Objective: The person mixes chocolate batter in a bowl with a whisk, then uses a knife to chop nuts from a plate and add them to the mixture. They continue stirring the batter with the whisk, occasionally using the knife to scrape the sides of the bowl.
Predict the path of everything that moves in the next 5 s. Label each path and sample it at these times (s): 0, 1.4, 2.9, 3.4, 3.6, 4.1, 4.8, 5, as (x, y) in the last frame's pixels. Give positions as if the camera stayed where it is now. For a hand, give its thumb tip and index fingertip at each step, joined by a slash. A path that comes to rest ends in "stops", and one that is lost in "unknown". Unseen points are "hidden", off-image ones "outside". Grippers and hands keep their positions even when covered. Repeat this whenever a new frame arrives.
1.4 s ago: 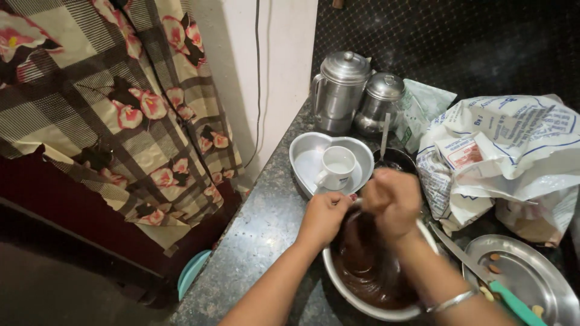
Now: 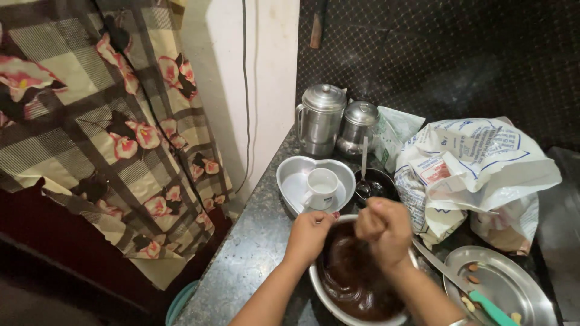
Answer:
metal whisk: (379, 258) (378, 247) (370, 249) (372, 249) (373, 250) (376, 251) stops
small white mug: (322, 187) (322, 187) (321, 189) (326, 176) (332, 185) (344, 213) (328, 193) (316, 185)
left hand: (337, 213)/(333, 225) (314, 188)/(310, 190) (322, 199)/(325, 200) (317, 192)/(320, 192) (320, 202)/(311, 213) (327, 228)/(319, 232) (313, 202)/(309, 212) (308, 191)/(305, 205)
right hand: (377, 203)/(384, 227) (407, 177)/(418, 213) (384, 197)/(392, 223) (387, 198)/(395, 224) (389, 198)/(396, 225) (397, 199)/(402, 226) stops

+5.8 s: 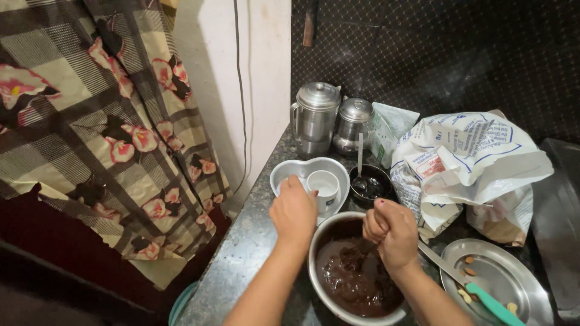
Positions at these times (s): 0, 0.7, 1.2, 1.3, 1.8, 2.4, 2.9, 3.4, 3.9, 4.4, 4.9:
metal whisk: (370, 251) (354, 284) (368, 241) (351, 242) (384, 291) (346, 251) (392, 244) (378, 296) (341, 250) (377, 240) (391, 284)
left hand: (314, 191)/(298, 188) (326, 211)/(323, 227) (328, 213)/(327, 225) (328, 211)/(326, 225) (328, 210)/(325, 229) (328, 210)/(326, 226) (329, 211)/(325, 227) (330, 211)/(327, 226) (328, 210)/(328, 220) (332, 210)/(328, 227) (332, 210)/(329, 223)
right hand: (383, 200)/(391, 228) (355, 267)/(367, 290) (374, 186)/(380, 209) (351, 193)/(356, 217) (400, 268)/(412, 292) (343, 212)/(350, 236) (406, 197)/(410, 222) (383, 272)/(390, 301) (337, 211)/(344, 237) (381, 199)/(378, 221) (394, 263)/(406, 287)

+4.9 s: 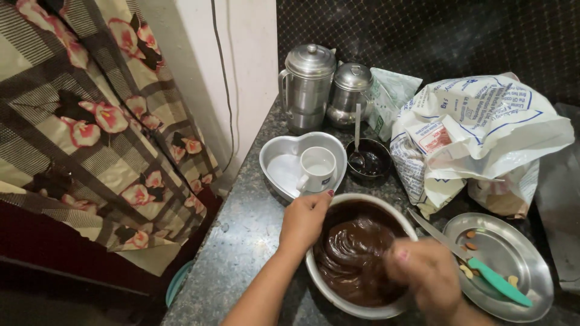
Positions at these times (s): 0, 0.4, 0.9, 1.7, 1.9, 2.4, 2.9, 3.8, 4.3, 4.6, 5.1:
metal whisk: (399, 275) (353, 254) (394, 231) (365, 250) (380, 267) (397, 253) (383, 288) (373, 244) (365, 273) (366, 240) (370, 280)
right hand: (403, 253)/(416, 277) (357, 217)/(365, 246) (418, 182)/(420, 210) (376, 203)/(374, 222) (396, 258)/(395, 248) (420, 262)/(419, 258) (418, 295)/(378, 283) (399, 257)/(363, 230) (383, 287)/(354, 266) (392, 260)/(362, 240) (402, 297)/(361, 272)

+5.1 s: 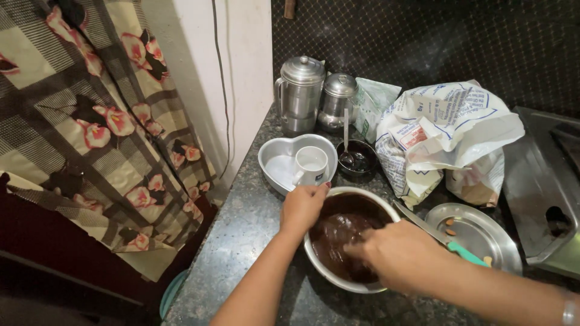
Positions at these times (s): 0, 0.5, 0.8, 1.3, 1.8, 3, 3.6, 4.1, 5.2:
metal whisk: (358, 256) (353, 209) (386, 240) (355, 224) (359, 255) (365, 264) (353, 254) (377, 261) (386, 248)
right hand: (385, 268)/(350, 250) (361, 213)/(363, 210) (412, 245)/(412, 243) (374, 233)/(346, 213) (375, 264)/(350, 249) (381, 267)/(356, 260) (374, 263)/(363, 265) (401, 261)/(403, 259) (406, 250)/(408, 250)

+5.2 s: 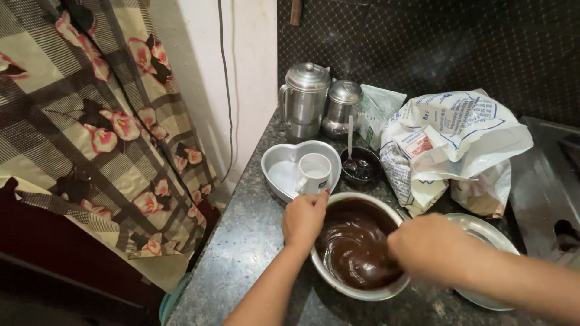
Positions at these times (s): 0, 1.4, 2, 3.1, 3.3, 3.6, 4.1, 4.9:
metal whisk: (390, 257) (368, 275) (395, 268) (421, 212) (425, 202) (392, 209) (367, 221) (380, 227)
right hand: (411, 259)/(412, 260) (378, 275)/(363, 269) (402, 268)/(391, 262) (446, 221)/(418, 203) (448, 206)/(428, 192) (401, 199)/(385, 178) (355, 217)/(356, 210) (368, 221)/(377, 212)

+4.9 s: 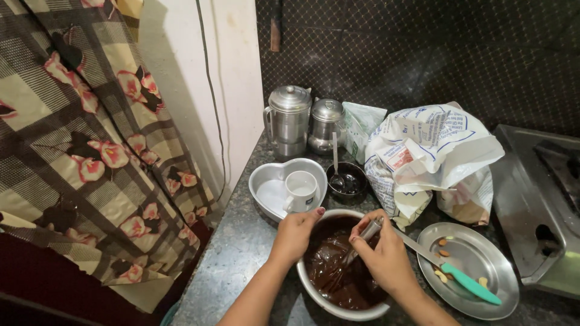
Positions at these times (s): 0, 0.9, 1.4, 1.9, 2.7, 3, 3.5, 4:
metal whisk: (357, 246) (357, 248) (358, 255) (361, 240) (361, 240) (361, 240) (361, 240) (342, 259)
left hand: (321, 210)/(320, 222) (303, 209)/(304, 228) (265, 202)/(304, 223) (266, 199)/(303, 217) (267, 194)/(293, 221) (262, 191)/(292, 220) (269, 195)/(297, 223) (304, 202)/(304, 219)
right hand: (355, 237)/(363, 227) (353, 236)/(361, 225) (368, 223)/(377, 198) (320, 268)/(302, 239) (325, 264)/(319, 258) (283, 261)/(299, 240) (314, 276)/(333, 274) (351, 261)/(352, 254)

